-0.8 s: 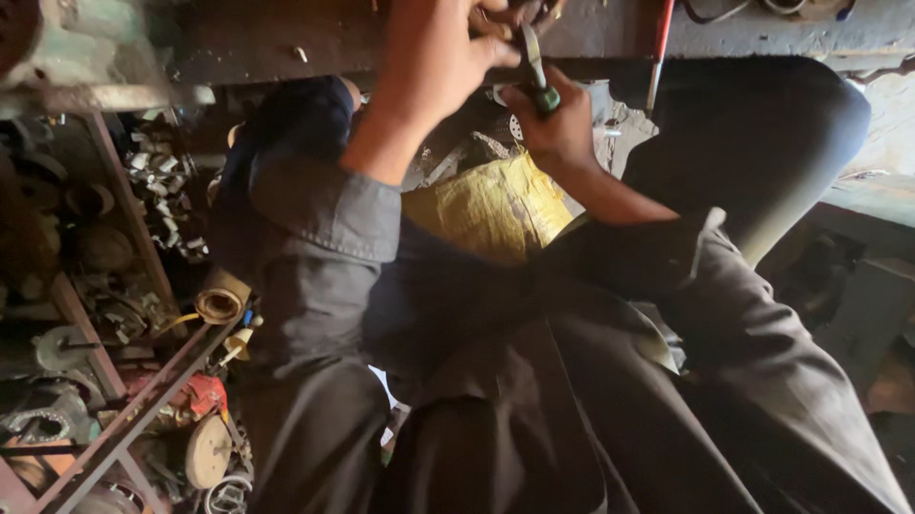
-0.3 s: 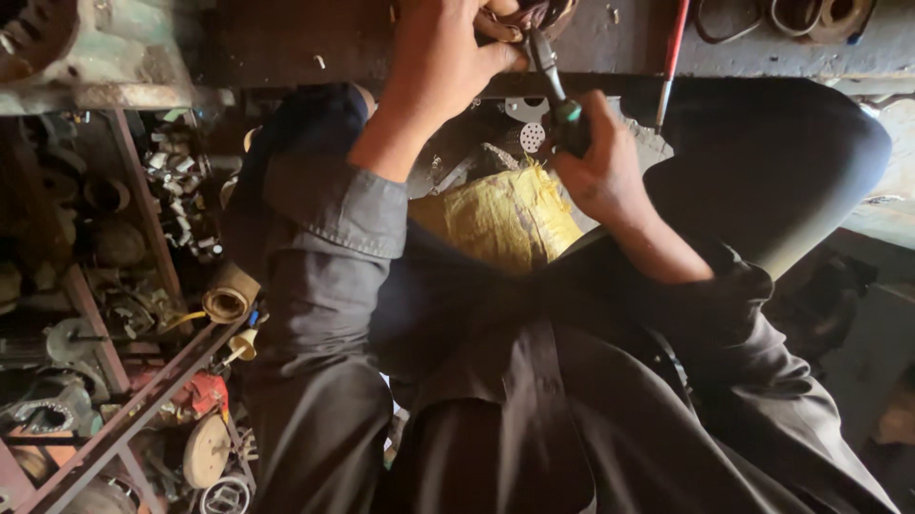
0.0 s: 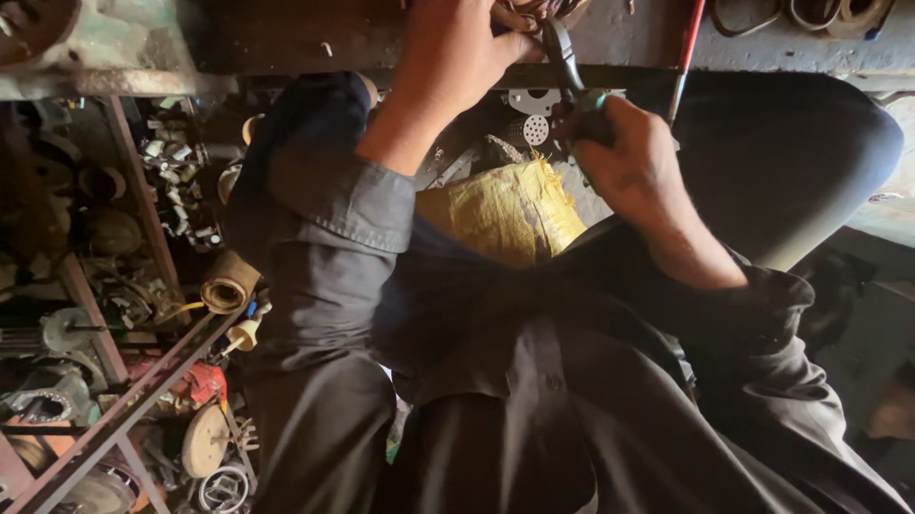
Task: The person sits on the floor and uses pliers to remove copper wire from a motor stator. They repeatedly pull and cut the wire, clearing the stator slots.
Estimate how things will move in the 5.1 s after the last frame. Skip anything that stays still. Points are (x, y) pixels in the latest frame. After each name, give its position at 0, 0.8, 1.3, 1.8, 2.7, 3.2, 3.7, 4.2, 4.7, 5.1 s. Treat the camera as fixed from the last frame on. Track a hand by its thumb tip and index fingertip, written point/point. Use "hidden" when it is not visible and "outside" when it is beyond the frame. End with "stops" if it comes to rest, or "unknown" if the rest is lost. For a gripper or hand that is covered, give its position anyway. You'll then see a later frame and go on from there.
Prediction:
green-handled pliers: (576, 86) outside (680, 13) (688, 27) (577, 84) (580, 97) (585, 103) (574, 96) (570, 92) (563, 95)
motor stator with copper windings: (529, 10) outside outside outside (532, 3) outside (562, 1) (558, 18) (553, 19) (568, 27)
left hand: (527, 37)/outside (641, 105)/outside (608, 110)/(589, 9) (576, 49)/outside (520, 49)/outside (530, 36)/(538, 21) (536, 48)/(544, 23) (530, 48)/(541, 21) (520, 55)/(532, 19) (521, 48)/(531, 35)
right hand: (583, 143)/(574, 126) (656, 35)/(670, 30) (659, 69)/(647, 75) (635, 71)/(637, 51) (565, 133)/(564, 99) (567, 138)/(567, 113) (579, 141)/(568, 116) (568, 115)/(581, 118) (544, 109)/(548, 120) (527, 105)/(536, 98)

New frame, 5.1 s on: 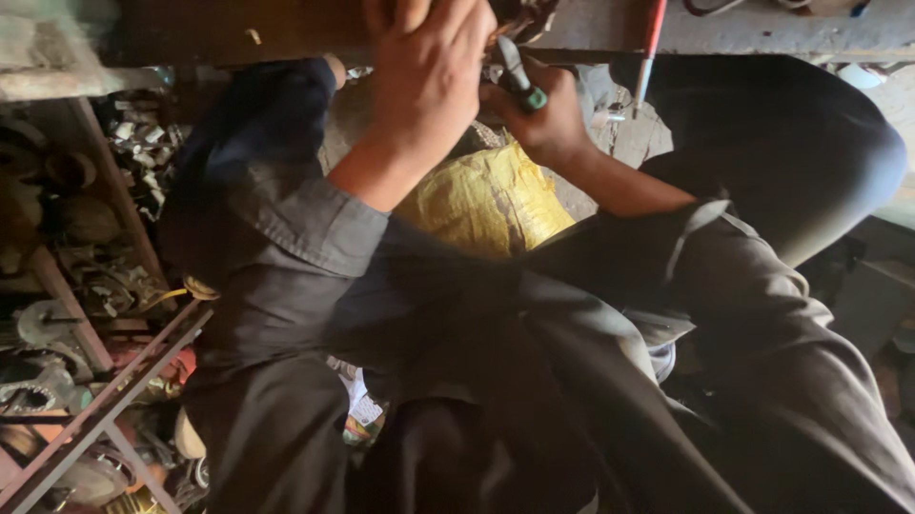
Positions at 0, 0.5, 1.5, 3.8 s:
green-handled pliers: (522, 83) (514, 75) (526, 87) (551, 74)
motor stator with copper windings: (508, 11) (494, 21) (486, 20) (465, 5)
left hand: (464, 35)/(473, 20) (461, 42)/(475, 15) (457, 31)/(469, 8) (516, 42)/(477, 7)
right hand: (484, 94)/(494, 86) (491, 87)/(504, 71) (538, 144)/(517, 80) (520, 126)/(551, 133)

